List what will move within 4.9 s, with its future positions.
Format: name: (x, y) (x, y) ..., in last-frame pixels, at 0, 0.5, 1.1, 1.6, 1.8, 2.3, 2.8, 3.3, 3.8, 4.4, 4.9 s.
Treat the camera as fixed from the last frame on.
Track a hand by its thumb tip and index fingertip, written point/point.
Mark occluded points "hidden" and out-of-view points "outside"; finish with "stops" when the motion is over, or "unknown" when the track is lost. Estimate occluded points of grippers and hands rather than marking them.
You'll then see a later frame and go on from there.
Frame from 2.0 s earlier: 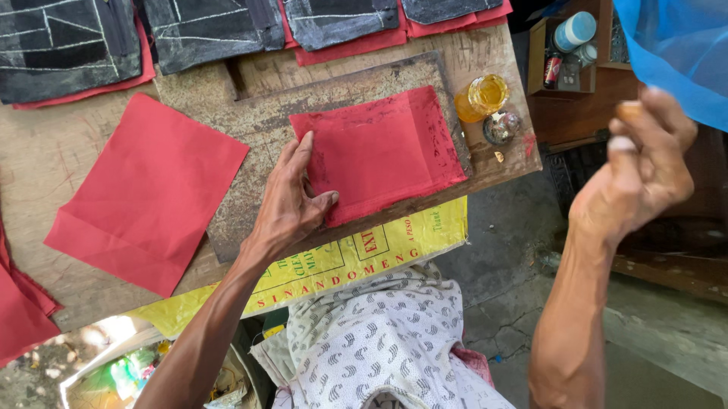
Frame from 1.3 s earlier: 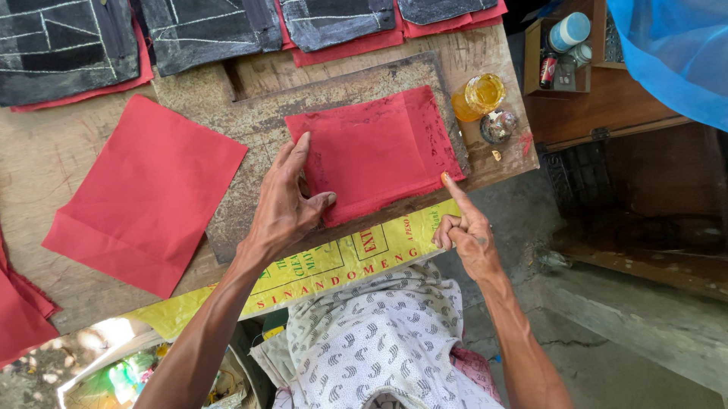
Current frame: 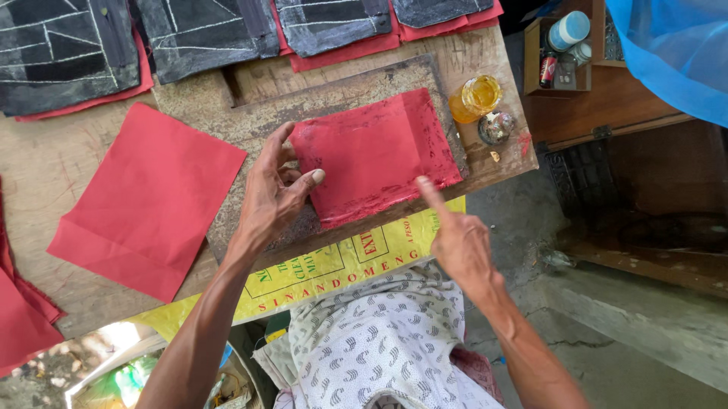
red fabric sheet: (375, 157) (375, 157) (386, 159) outside outside outside outside outside outside outside outside
left hand: (323, 174)/(289, 119) (319, 170)/(282, 118) (337, 162)/(322, 131) outside outside outside outside outside outside outside outside
right hand: (448, 227)/(434, 177) (375, 256)/(345, 198) (452, 256)/(438, 221) outside outside outside outside outside outside outside (579, 89)/(663, 19)

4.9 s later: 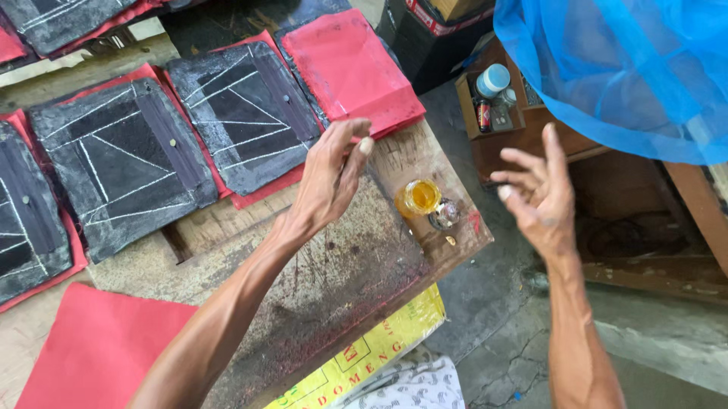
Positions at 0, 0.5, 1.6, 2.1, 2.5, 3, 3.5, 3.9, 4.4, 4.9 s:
red fabric sheet: (102, 352) (102, 352) (102, 352) (102, 352) (102, 352) (102, 352) (102, 352) (102, 352) (220, 266) (296, 243)
glue-crusted round jar lid: (445, 214) (481, 233) (383, 230) (367, 218) (366, 246) (391, 260) (465, 221) (451, 192) (429, 219) (429, 219)
left hand: (367, 143)/(365, 125) (406, 270)/(402, 225) (357, 295)/(352, 234) (349, 274)/(333, 220) (368, 293)/(349, 245) (351, 258)/(392, 267) (345, 300)/(355, 295) (152, 348)/(137, 347) (212, 326)/(208, 322) (329, 390)/(336, 345)
right hand: (498, 192)/(547, 126) (478, 256)/(577, 189) (446, 271)/(468, 181) (428, 293)/(436, 205) (458, 268)/(448, 169) (410, 333)/(458, 199) (440, 261)/(520, 196) (443, 214)/(490, 170) (389, 283)/(413, 225) (341, 274)/(362, 216)

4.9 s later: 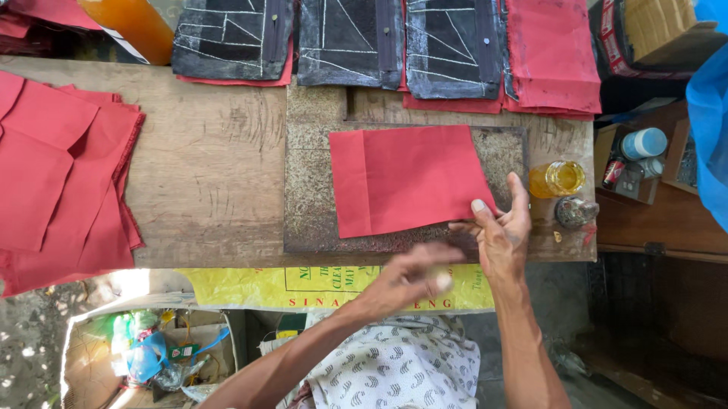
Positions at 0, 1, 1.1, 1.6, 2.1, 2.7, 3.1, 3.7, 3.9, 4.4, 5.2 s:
red fabric sheet: (412, 180) (457, 192) (454, 192) (458, 197) stops
left hand: (441, 274)/(452, 250) (414, 217)/(408, 163) (411, 222)/(404, 165) (411, 220)/(405, 162) (413, 222)/(406, 163) (412, 220)/(406, 164) (409, 219)/(410, 166) (406, 218)/(410, 166) (405, 222)/(407, 166) (406, 225)/(407, 158) (398, 208)/(403, 156)
right hand: (478, 203)/(512, 171) (526, 228)/(579, 204) (522, 229)/(577, 205) (543, 230)/(594, 214) (540, 194)/(619, 137) (543, 200)/(603, 130) (577, 214)/(558, 186) (589, 223)/(572, 192) (605, 225)/(585, 208) (505, 291)/(517, 238) (494, 280)/(515, 233)

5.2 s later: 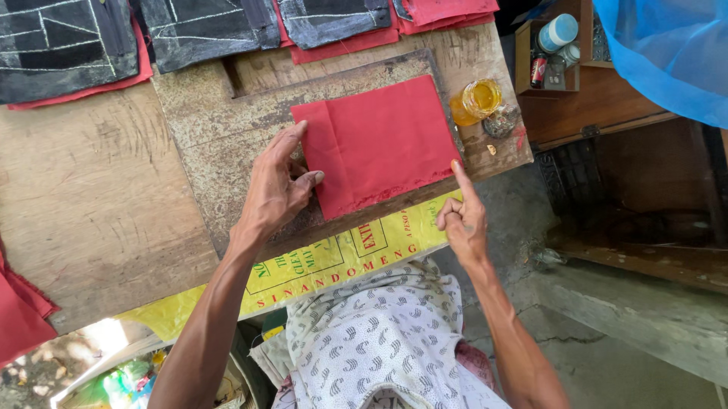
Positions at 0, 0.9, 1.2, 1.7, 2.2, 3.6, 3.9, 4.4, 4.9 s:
red fabric sheet: (377, 145) (377, 145) (377, 145) (377, 145) (386, 143) (375, 112) stops
left hand: (318, 174)/(305, 116) (340, 124)/(337, 105) (355, 119)/(354, 110) (351, 107)/(359, 109) (347, 127)/(384, 114) (374, 176)/(347, 104) (371, 174)/(342, 101) (355, 155)/(338, 98) (349, 143)/(333, 96)
right hand: (443, 216)/(452, 163) (458, 214)/(444, 166) (456, 212)/(440, 166) (365, 249)/(333, 199) (388, 234)/(357, 213) (525, 131)/(500, 113) (458, 206)/(454, 157) (409, 243)/(402, 181) (399, 246)/(390, 182)

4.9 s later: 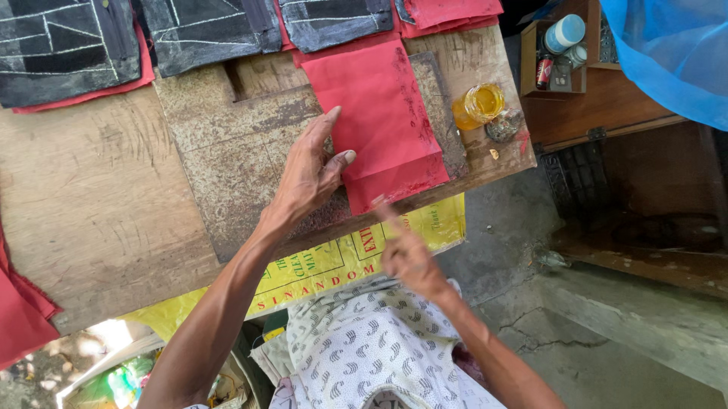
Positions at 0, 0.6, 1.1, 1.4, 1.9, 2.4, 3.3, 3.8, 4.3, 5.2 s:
red fabric sheet: (377, 124) (377, 124) (377, 124) (377, 124) (377, 124) (385, 143) (353, 159) stops
left hand: (351, 152)/(336, 104) (350, 145)/(330, 99) (351, 148)/(329, 101) (350, 146)/(328, 99) (359, 80)/(350, 47) (353, 123)/(403, 101) (323, 192)/(298, 149) (313, 194)/(298, 151) (304, 200)/(286, 146) (293, 179)/(271, 134)
right hand: (401, 255)/(392, 191) (407, 244)/(414, 187) (445, 230)/(448, 176) (434, 225)/(439, 167) (408, 233)/(387, 193) (530, 115)/(499, 110) (523, 112)/(495, 107) (538, 112)/(513, 111) (415, 247)/(419, 184) (393, 244)/(378, 190)

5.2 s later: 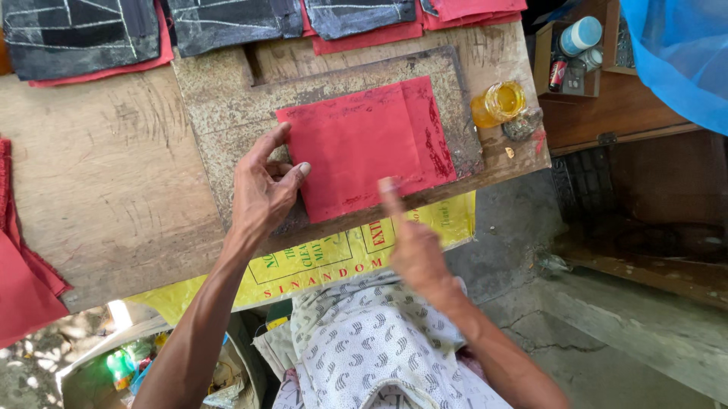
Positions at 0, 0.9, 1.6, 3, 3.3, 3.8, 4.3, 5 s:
left hand: (305, 166)/(285, 120) (306, 148)/(258, 95) (309, 142)/(269, 94) (311, 138)/(272, 91) (330, 130)/(305, 75) (333, 131)/(334, 88) (333, 131)/(361, 122) (383, 97)/(401, 97)
right hand: (400, 237)/(389, 181) (530, 135)/(504, 116) (442, 216)/(442, 158) (402, 252)/(374, 199) (422, 250)/(392, 199) (365, 260)/(337, 218) (444, 225)/(418, 205) (535, 115)/(509, 116)

